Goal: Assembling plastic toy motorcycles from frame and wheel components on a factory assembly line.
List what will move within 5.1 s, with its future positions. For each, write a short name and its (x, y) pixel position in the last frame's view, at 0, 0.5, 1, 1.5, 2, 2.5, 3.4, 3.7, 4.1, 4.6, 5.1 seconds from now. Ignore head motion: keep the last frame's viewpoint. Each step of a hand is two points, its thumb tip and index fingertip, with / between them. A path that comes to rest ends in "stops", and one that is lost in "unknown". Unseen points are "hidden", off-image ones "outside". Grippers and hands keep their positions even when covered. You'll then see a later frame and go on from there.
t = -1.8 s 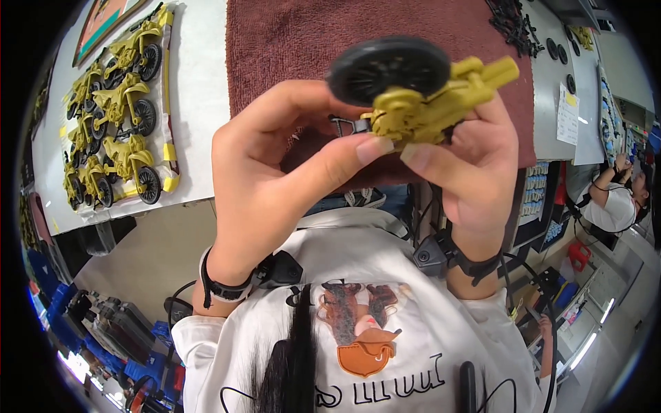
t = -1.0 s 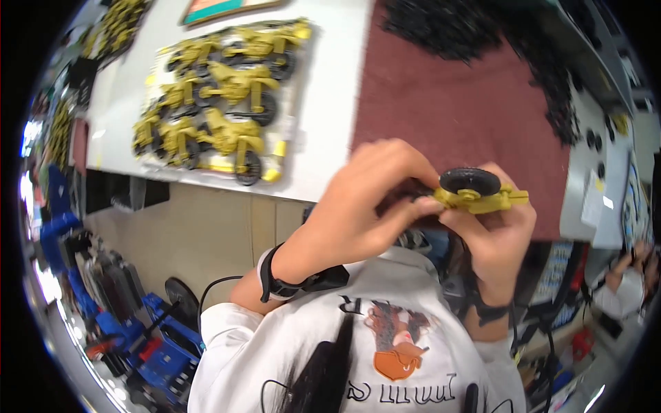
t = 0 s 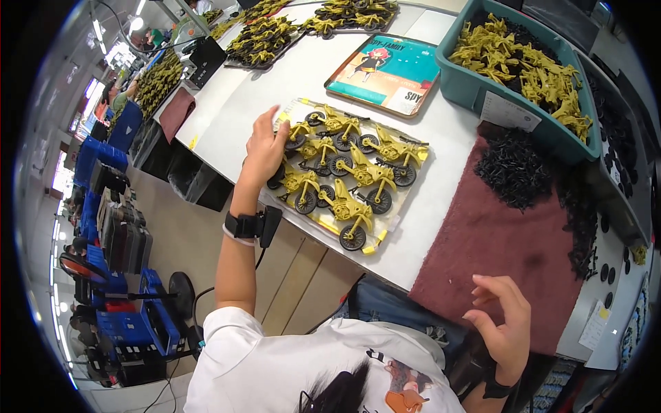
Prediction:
yellow motorcycle frame half: hidden hidden hidden (506, 39) (491, 32) (539, 317) (485, 268) (470, 239) (470, 244) (470, 273) (462, 290)
yellow motorcycle frame half: hidden hidden hidden (510, 39) (494, 31) (552, 315) (558, 321) (483, 292) (463, 281) (543, 270) (474, 255)
left hand: (284, 124)/(278, 118) (308, 82)/(305, 77) (500, 56)/(482, 20) (488, 39)/(499, 31) (489, 36)/(490, 13) (517, 376)/(546, 297) (469, 255)/(494, 256) (463, 242)/(469, 217) (463, 250)/(466, 228) (451, 287)/(473, 258) (478, 111)/(480, 95)
right hand: (464, 316)/(477, 281) (493, 311)/(502, 292) (496, 304)/(499, 293) (505, 304)/(506, 295) (508, 308)/(511, 300) (519, 353)/(554, 327) (563, 338)/(569, 335) (491, 310)/(498, 308) (462, 301)/(473, 303) (539, 291)/(543, 287) (478, 281)/(484, 263)

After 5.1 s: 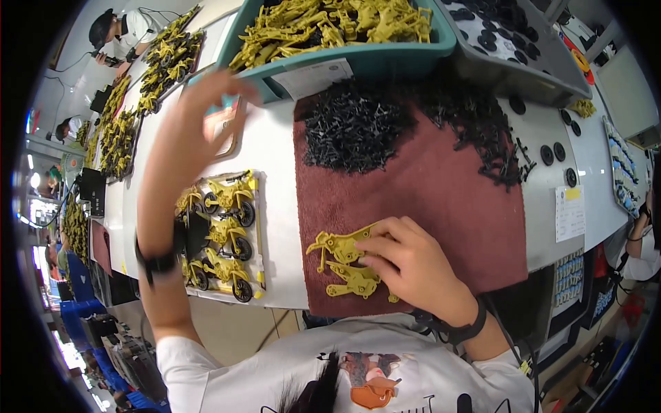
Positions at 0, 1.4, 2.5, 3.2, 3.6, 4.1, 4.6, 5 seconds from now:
yellow motorcycle frame half: hidden (460, 213) (456, 229) (459, 236) (455, 237) stops
left hand: (251, 116)/(248, 95) outside outside outside outside outside outside outside
right hand: (369, 266)/(364, 247) (462, 223)/(462, 213) (455, 235)/(457, 228) (461, 239)/(461, 237) (457, 242)/(460, 237) (455, 241)/(457, 235) stops

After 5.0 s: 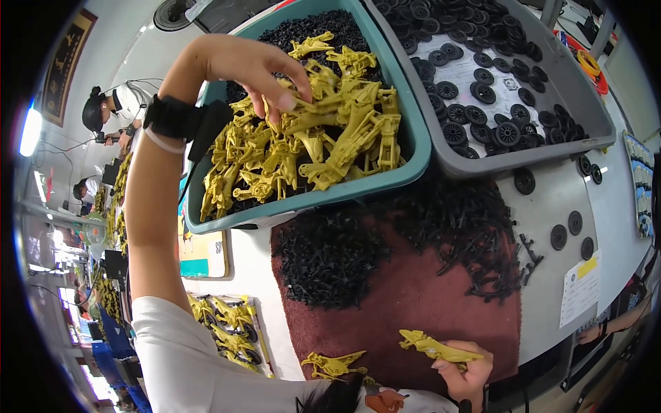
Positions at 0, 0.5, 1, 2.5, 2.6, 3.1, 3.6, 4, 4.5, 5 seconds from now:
yellow motorcycle frame half: (439, 349) (439, 350) (439, 349) (380, 396) (384, 393) (410, 412) (452, 357) (437, 354) (448, 346) (449, 343)
yellow motorcycle frame half: hidden hidden hidden hidden hidden hidden hidden hidden (245, 137) (183, 115)
left hand: (299, 89)/(304, 82) (310, 59)/(313, 35) (362, 85)/(344, 78) outside/(394, 396) outside/(390, 401) (358, 412)/(371, 402) (328, 406)/(326, 372) (230, 169)/(233, 153) (246, 178)/(240, 154) (185, 130)/(183, 130)
right hand: (434, 361)/(446, 344) (435, 361)/(440, 346) (438, 359)/(445, 346) (396, 408)/(389, 409) outside outside/(430, 400) (472, 363)/(478, 345) (453, 358)/(456, 339) (461, 351)/(467, 333) (463, 351)/(469, 332)

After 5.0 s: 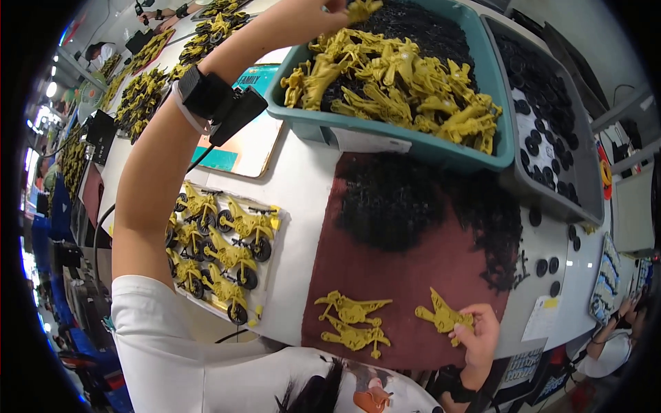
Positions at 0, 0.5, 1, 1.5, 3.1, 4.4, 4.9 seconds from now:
yellow motorcycle frame half: (445, 317) (422, 325) (420, 331) (418, 338) stops
yellow motorcycle frame half: (359, 10) (273, 261) (417, 359) (438, 324) (412, 311) stops
yellow motorcycle frame half: hidden hidden hidden hidden (456, 86) (419, 366) (494, 371)
yellow motorcycle frame half: hidden hidden hidden hidden (457, 88) (419, 385) (319, 354)
left hand: (341, 22)/(332, 20) (233, 289)/(242, 237) (385, 367)/(391, 351) (370, 329)/(387, 293) (447, 106)/(454, 75) (420, 399)/(436, 354) (320, 370)/(340, 353)
right hand: (456, 326)/(465, 311) (440, 332)/(441, 317) (425, 359)/(437, 328) (439, 306)/(437, 286) (458, 343)/(464, 335) (395, 393)/(414, 393) (507, 378)/(512, 372)

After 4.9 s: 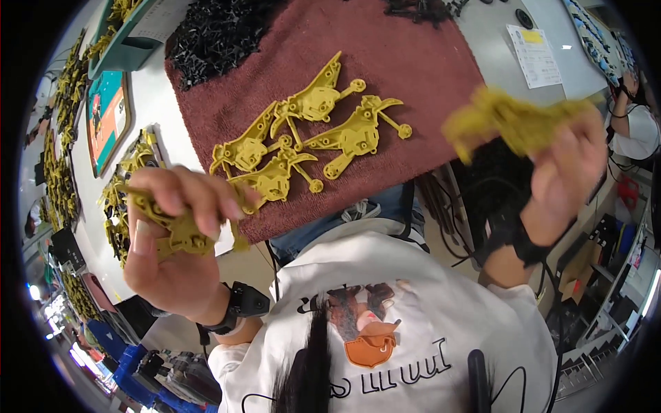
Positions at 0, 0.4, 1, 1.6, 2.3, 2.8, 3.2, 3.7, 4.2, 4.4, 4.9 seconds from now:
yellow motorcycle frame half: (516, 122) (404, 54) (402, 53) (396, 49) (388, 62) stops
yellow motorcycle frame half: (186, 227) (301, 138) (442, 103) (412, 116) stops
yellow motorcycle frame half: hidden hidden hidden hidden outside outside (376, 184) (411, 212) (480, 93) (493, 69) (456, 48)
yellow motorcycle frame half: hidden hidden hidden hidden outside outside (356, 197) (339, 222) (290, 144) (317, 115) (397, 127)
left hand: (152, 240)/(185, 203) (276, 164)/(254, 155) (370, 135)/(343, 73) (342, 147)/(302, 81) outside outside (406, 324)/(385, 163) (348, 265)/(369, 186) (271, 164)/(244, 151) (304, 128)/(291, 119) (382, 138)/(370, 102)
right hand: (546, 122)/(546, 109) (439, 59)/(441, 44) (456, 89)/(462, 79) (431, 83)/(417, 41) (430, 104)/(424, 63) (437, 104)/(433, 41) (377, 287)/(393, 231) (457, 226)/(472, 212) (504, 93)/(502, 91) (517, 75)/(515, 72) (473, 93)/(473, 71)

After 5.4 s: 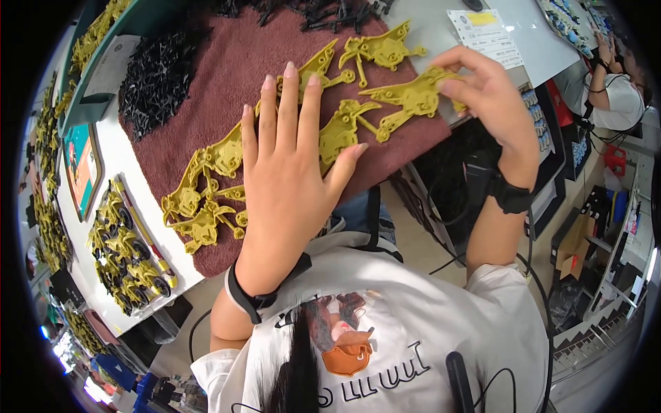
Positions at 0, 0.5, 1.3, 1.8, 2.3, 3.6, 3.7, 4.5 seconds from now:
yellow motorcycle frame half: (418, 96) (396, 93) stops
black toy wheel: hidden (471, 1) (451, 93) (440, 95) (454, 104) (460, 103) stops
black toy wheel: hidden outside (308, 162) (300, 156) (354, 130) (374, 126) (374, 126) hidden
black toy wheel: hidden hidden hidden hidden hidden outside outside (368, 130)
left hand: (352, 145)/(316, 77) outside (340, 182)/(345, 133) (322, 173)/(319, 138) (366, 150)/(368, 114) outside outside (280, 214)/(276, 180)
right hand: (442, 86)/(436, 68) (463, 5)/outside (452, 108)/(454, 76) (434, 107)/(439, 79) (449, 110)/(456, 84) outside outside (373, 150)/(361, 116)

